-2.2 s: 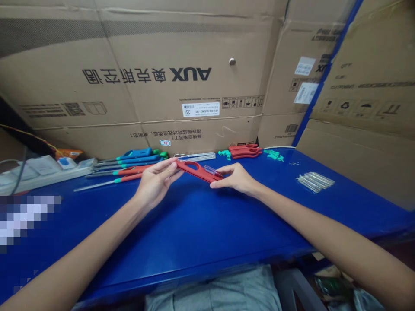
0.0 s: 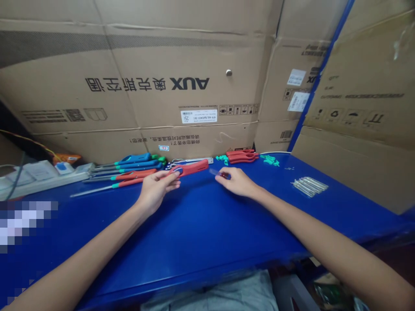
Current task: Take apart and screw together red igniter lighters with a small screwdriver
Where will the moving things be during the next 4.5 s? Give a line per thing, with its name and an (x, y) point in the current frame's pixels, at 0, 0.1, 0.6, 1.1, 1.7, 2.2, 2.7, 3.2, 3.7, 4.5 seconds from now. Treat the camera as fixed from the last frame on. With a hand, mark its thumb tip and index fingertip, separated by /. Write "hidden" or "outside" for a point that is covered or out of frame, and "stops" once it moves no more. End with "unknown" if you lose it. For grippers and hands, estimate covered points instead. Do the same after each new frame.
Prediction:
red lighter casing: (191, 168) (184, 165) (186, 183) (208, 163) (237, 143) (235, 149) stops
small clear-handled screwdriver: (217, 173) (215, 186) (214, 183) (212, 178) stops
red long-nozzle lighter: (133, 175) (133, 175) (133, 175) (133, 175) (133, 175) (133, 175) (133, 175) (139, 175) (143, 174) (142, 173)
left hand: (182, 174)/(177, 174) (176, 171)/(170, 169) (190, 185)/(185, 179) (197, 193)/(190, 169) (198, 197)/(201, 189) stops
right hand: (216, 178)/(218, 181) (216, 190)/(215, 186) (204, 190)/(200, 184) (217, 171)/(213, 168) (245, 144)/(249, 141) (243, 148)/(251, 144) (248, 147)/(251, 144) (243, 150)/(241, 150) (236, 159)/(238, 152) (235, 157)/(239, 149)

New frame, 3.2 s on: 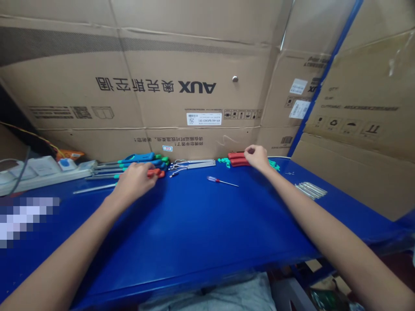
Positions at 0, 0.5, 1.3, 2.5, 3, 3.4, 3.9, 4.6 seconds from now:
small clear-handled screwdriver: (217, 181) (217, 181) (217, 181) (223, 154) (218, 168) (215, 169) (215, 172) (213, 173)
red long-nozzle lighter: (145, 173) (148, 173) (148, 172) (206, 199) (200, 200) (199, 199) (199, 199) (207, 200)
right hand: (246, 154)/(244, 154) (239, 162)/(241, 155) (238, 160)/(242, 153) (219, 163)/(218, 162) (209, 181)/(217, 176) (207, 182)/(216, 179) (208, 185)/(214, 182) (211, 184)/(214, 184)

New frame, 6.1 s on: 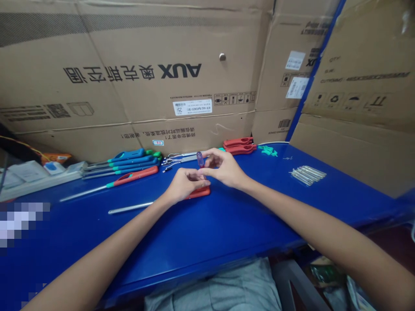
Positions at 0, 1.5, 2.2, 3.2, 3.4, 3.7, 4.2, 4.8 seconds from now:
small clear-handled screwdriver: (201, 163) (200, 163) (210, 163) (213, 154) (211, 155) (211, 157) (209, 159) (207, 161)
red long-nozzle lighter: (195, 194) (195, 194) (195, 194) (203, 195) (202, 194) (201, 199) stops
left hand: (213, 184)/(204, 185) (214, 184)/(204, 183) (211, 185)/(208, 186) (207, 187)/(201, 190) (205, 185)/(198, 188) (204, 193)/(199, 197) (203, 192)/(197, 197) (203, 190)/(196, 192)
right hand: (199, 172)/(201, 160) (199, 178)/(205, 170) (202, 176)/(203, 169) (207, 168)/(206, 157) (207, 169)/(206, 162) (207, 170)/(205, 163) (206, 173)/(203, 165) (205, 175)/(205, 170)

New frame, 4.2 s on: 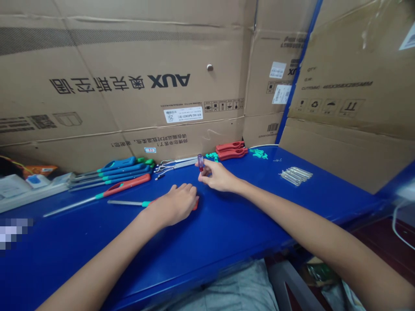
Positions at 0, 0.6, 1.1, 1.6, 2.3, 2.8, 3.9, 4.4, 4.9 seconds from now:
small clear-handled screwdriver: (201, 165) (199, 167) (199, 167) (198, 170) (205, 168) (279, 149) (191, 185) (263, 194) (378, 208)
red long-nozzle lighter: (195, 203) (193, 205) (192, 203) (187, 202) (172, 203) (172, 201) (186, 193) (256, 201) (345, 211)
green nozzle collar: (146, 204) (141, 210) (140, 212) (136, 213) hidden hidden hidden hidden (163, 188)
left hand: (196, 199)/(191, 203) (196, 197)/(190, 199) (197, 190)/(189, 197) (193, 186)/(187, 194) (186, 172)/(188, 177) (164, 206)/(162, 202) (182, 196)/(179, 199) unknown
right hand: (199, 179)/(196, 171) (198, 181)/(197, 176) (198, 179)/(196, 174) (199, 181)/(198, 179) (202, 175)/(207, 178) (279, 156)/(281, 157) (191, 202)/(200, 192) unknown

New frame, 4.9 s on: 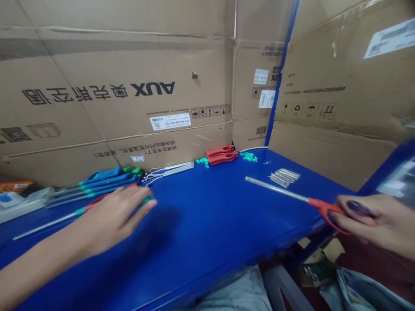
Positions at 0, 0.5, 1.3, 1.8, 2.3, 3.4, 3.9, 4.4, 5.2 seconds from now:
small clear-handled screwdriver: (360, 209) (267, 182) (185, 194) (192, 186) (194, 180) (202, 169) (193, 176) (204, 165) (189, 178)
red long-nozzle lighter: (331, 213) (258, 183) (178, 202) (177, 203) (181, 201) (195, 202) (196, 208) (196, 209) (193, 216)
green lighter trigger: hidden hidden hidden hidden hidden hidden hidden (194, 186) (184, 202)
left hand: (161, 207)/(157, 209) (195, 163)/(195, 157) (175, 204)/(178, 204) (176, 207)/(179, 200) (174, 206)/(169, 208) (163, 205)/(164, 204) (176, 203)/(179, 198) (170, 203)/(169, 209) (178, 225)/(178, 214)
right hand: (324, 221)/(352, 231) (259, 187)/(269, 190) (185, 204)/(192, 199) (184, 208)/(193, 198) (184, 194)/(198, 188) (191, 188)/(205, 177) (181, 197)/(198, 184) (188, 179)/(207, 173) (175, 196)/(194, 187)

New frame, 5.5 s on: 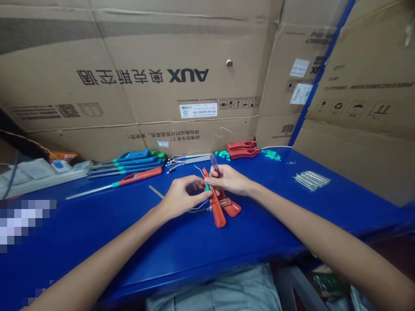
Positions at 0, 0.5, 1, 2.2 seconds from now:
small clear-handled screwdriver: (215, 165) (217, 163) (224, 156) (211, 179)
red long-nozzle lighter: (218, 203) (216, 202) (221, 197) (233, 197)
green lighter trigger: (207, 187) (202, 184) (195, 182) (181, 185)
left hand: (210, 192)/(206, 187) (210, 192)/(203, 188) (203, 189)/(203, 189) (184, 192)/(186, 183)
right hand: (203, 182)/(217, 176) (207, 187)/(219, 173) (219, 173)/(226, 166) (208, 193)/(210, 189)

